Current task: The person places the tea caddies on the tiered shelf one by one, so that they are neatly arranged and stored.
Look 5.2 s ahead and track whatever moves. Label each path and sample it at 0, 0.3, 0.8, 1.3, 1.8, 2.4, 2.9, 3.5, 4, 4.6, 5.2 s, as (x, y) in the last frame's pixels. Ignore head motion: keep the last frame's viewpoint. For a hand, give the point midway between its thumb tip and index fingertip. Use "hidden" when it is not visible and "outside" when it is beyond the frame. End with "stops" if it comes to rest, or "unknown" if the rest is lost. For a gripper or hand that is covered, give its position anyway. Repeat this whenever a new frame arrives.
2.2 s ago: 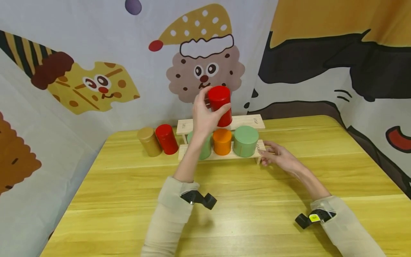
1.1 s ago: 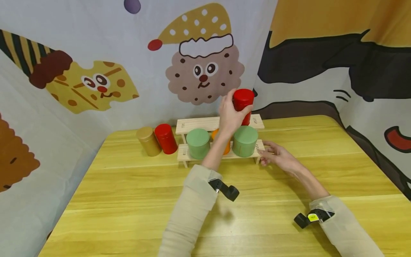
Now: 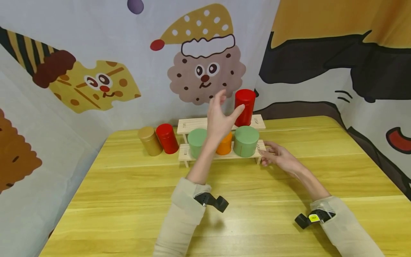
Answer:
tall gold tea caddy: (150, 141) (150, 141) (150, 141) (150, 141) (150, 141) (150, 141) (150, 141) (149, 140) (140, 136) (140, 121) (170, 113)
left hand: (236, 98) (224, 103) (199, 107) (175, 113) (155, 121) (144, 129) (145, 135) (148, 134) (138, 129) (139, 114) (169, 105)

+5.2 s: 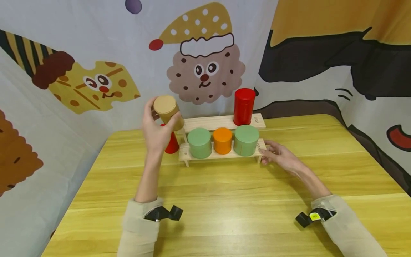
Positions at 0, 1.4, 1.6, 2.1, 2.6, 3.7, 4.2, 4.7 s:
tall gold tea caddy: (169, 113) (214, 109) (217, 109) stops
left hand: (169, 105) (217, 101) (219, 100) (221, 98) (219, 97) (182, 107) (163, 118) (158, 128)

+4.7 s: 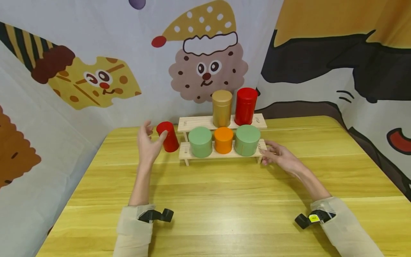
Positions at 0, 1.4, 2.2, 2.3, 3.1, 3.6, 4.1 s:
tall red tea caddy: (168, 136) (164, 135) (161, 119) (162, 117) (186, 110) (195, 108) (198, 109)
left hand: (158, 126) (165, 131) (163, 115) (165, 113) (189, 105) (198, 104) (201, 105)

